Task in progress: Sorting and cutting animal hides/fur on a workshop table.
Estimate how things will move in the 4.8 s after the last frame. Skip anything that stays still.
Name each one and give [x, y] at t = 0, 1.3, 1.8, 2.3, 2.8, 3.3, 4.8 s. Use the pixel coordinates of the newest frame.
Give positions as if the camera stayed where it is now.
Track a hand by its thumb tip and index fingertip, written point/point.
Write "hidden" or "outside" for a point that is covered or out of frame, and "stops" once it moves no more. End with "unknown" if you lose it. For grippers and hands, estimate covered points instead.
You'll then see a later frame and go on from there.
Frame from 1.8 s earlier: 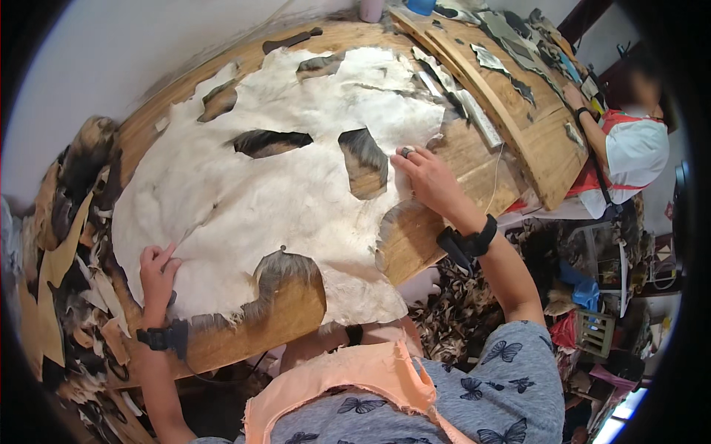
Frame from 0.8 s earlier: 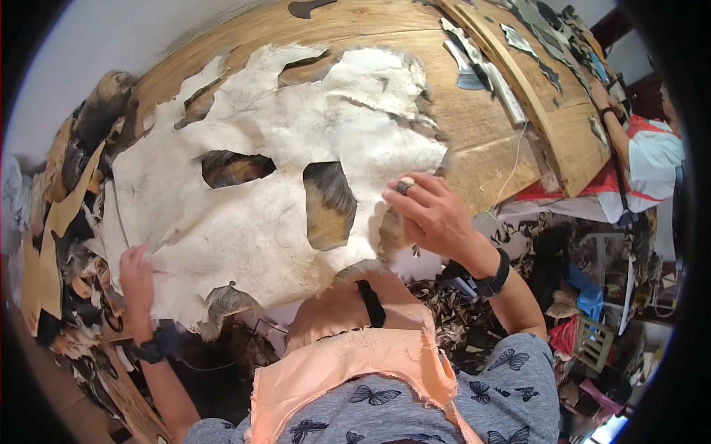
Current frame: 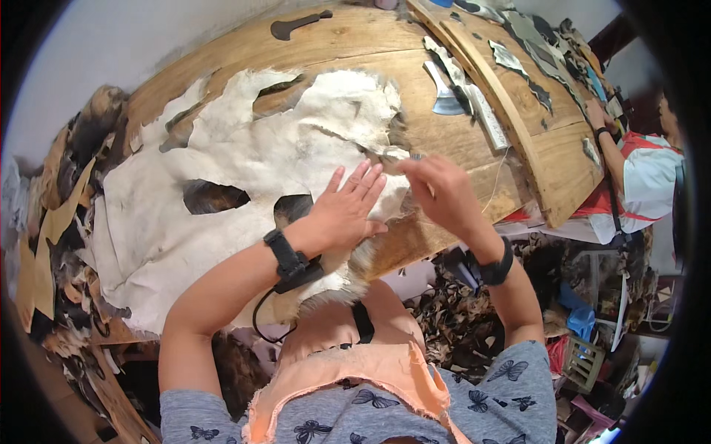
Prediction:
large white animal hide with holes: [247, 205] [271, 200] [267, 191] [266, 197] [265, 197] [254, 208] [266, 204]
left hand: [382, 232]/[379, 176] [376, 290]/[414, 236] [376, 286]/[415, 234] [377, 290]/[414, 238] [380, 295]/[414, 237] [387, 286]/[417, 233] [350, 218]/[346, 173]
right hand: [413, 181]/[404, 168] [358, 78]/[366, 80] [361, 82]/[371, 80] [327, 86]/[338, 84] [326, 74]/[337, 73] [347, 63]/[353, 55] [258, 78]/[261, 69]

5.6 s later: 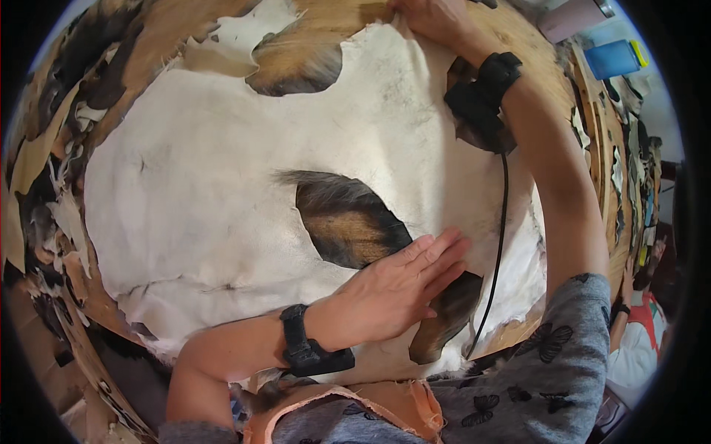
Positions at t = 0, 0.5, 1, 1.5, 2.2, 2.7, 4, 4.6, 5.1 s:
large white animal hide with holes: [317, 233] [334, 236] [340, 247] [334, 238] [333, 212] [333, 212] [262, 252] [270, 246] [269, 265]
left hand: [427, 315]/[457, 262] [432, 314]/[463, 269] [449, 316]/[477, 264] [448, 343]/[471, 271] [394, 295]/[400, 239] [233, 296]/[214, 257] [172, 331]/[172, 328] [203, 362]/[201, 352] [222, 380]/[223, 374]
right hand: [400, 9]/[407, 10] outside [450, 117]/[455, 116] [448, 105]/[454, 108] [495, 186]/[496, 149] [487, 201]/[485, 159] [140, 199]/[121, 165] [143, 181]/[124, 156] [140, 194]/[117, 167]

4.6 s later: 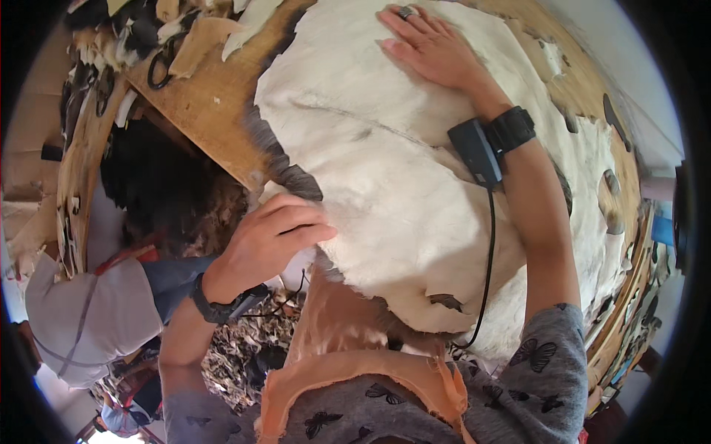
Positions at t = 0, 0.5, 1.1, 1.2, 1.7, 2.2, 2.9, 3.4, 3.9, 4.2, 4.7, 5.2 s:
large white animal hide with holes: [489, 183] [479, 196] [473, 188] [473, 186] [479, 182] [504, 214] [513, 209] [508, 222] [507, 218] [509, 212] [509, 216] [515, 221]
left hand: [310, 244]/[331, 231] [308, 281]/[324, 273] [307, 189]/[323, 175] [306, 185]/[324, 175] [303, 191]/[317, 184] [351, 313]/[388, 281] [346, 309]/[365, 308] [368, 321]/[371, 314] [427, 292]/[454, 282] [431, 297]/[449, 292] [447, 315]/[466, 304] [452, 319]/[480, 312]
right hand: [391, 47]/[388, 15] [394, 52]/[391, 14] [395, 53]/[394, 15] [393, 53]/[392, 15] [394, 56]/[394, 14] [438, 58]/[427, 27] [463, 105]/[462, 66] [464, 94]/[464, 62] [454, 95]/[456, 73] [458, 87]/[458, 58] [447, 85]/[445, 55] [517, 222]/[509, 177]

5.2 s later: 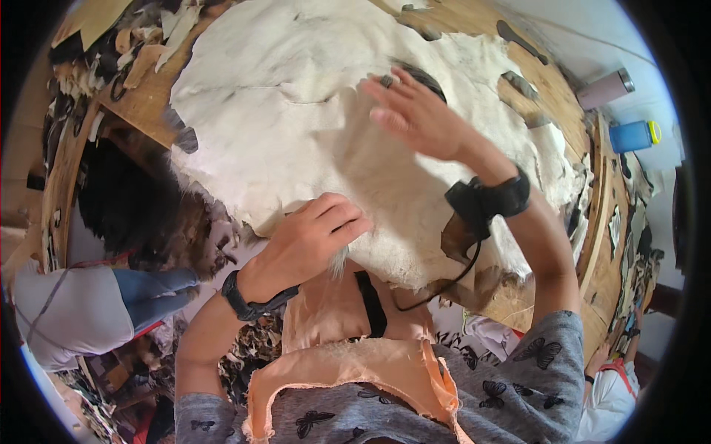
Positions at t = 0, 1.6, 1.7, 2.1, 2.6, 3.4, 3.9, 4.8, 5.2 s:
large white animal hide with holes: [378, 122] [375, 124] [378, 126] [375, 138] [381, 133] [395, 124] [392, 132] [387, 121] [388, 118]
left hand: [337, 231]/[365, 218] [309, 41]/[322, 19] [313, 41]/[324, 19] [338, 49]/[347, 22] [357, 35]/[365, 10] [318, 38]/[324, 14] unknown
right hand: [373, 118]/[359, 88] [471, 112]/[479, 92] [473, 109]/[482, 91] [460, 96]/[475, 77] [474, 79]/[490, 69] [430, 11]/[437, 15] [436, 4]/outside [460, 120]/[472, 99] [500, 143]/[504, 133]

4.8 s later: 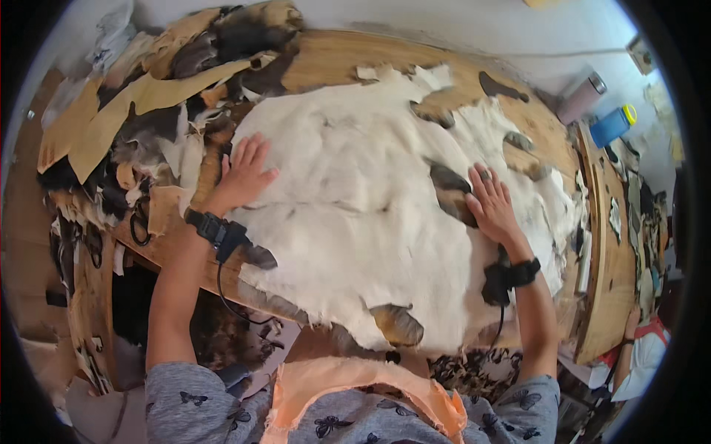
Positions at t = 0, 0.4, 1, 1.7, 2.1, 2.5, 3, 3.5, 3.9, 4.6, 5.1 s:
left hand: [275, 175]/[266, 145] [292, 187]/[286, 152] [436, 282]/[456, 261] [476, 307]/[466, 300] [470, 300]/[462, 293] [503, 264]/[494, 265] [505, 276]/[486, 278] [498, 272]/[487, 273] [384, 181]/[379, 177] [455, 178]/[463, 175] [454, 169]/[455, 169]
right hand: [469, 197]/[472, 171] [507, 214]/[506, 198] [539, 284]/[537, 278] [506, 291]/[515, 270] [505, 290]/[515, 267] [527, 247]/[538, 225] [521, 249]/[534, 226] [521, 249]/[534, 226] [525, 249]/[538, 227] [488, 166]/[486, 149] [472, 195]/[476, 191]

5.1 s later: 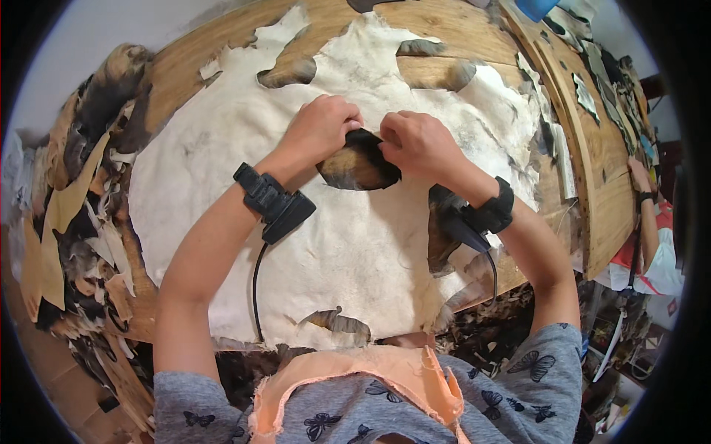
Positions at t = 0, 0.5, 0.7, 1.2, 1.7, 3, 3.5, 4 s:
left hand: [353, 123]/[355, 123] [345, 137]/[352, 135] [317, 142]/[323, 130] unknown
right hand: [386, 145]/[390, 137] [392, 153]/[372, 148] [427, 163]/[403, 154] [432, 157]/[429, 119] [436, 148]/[432, 114] [479, 210]/[474, 184] [449, 185]/[444, 179] [400, 174]/[400, 171]

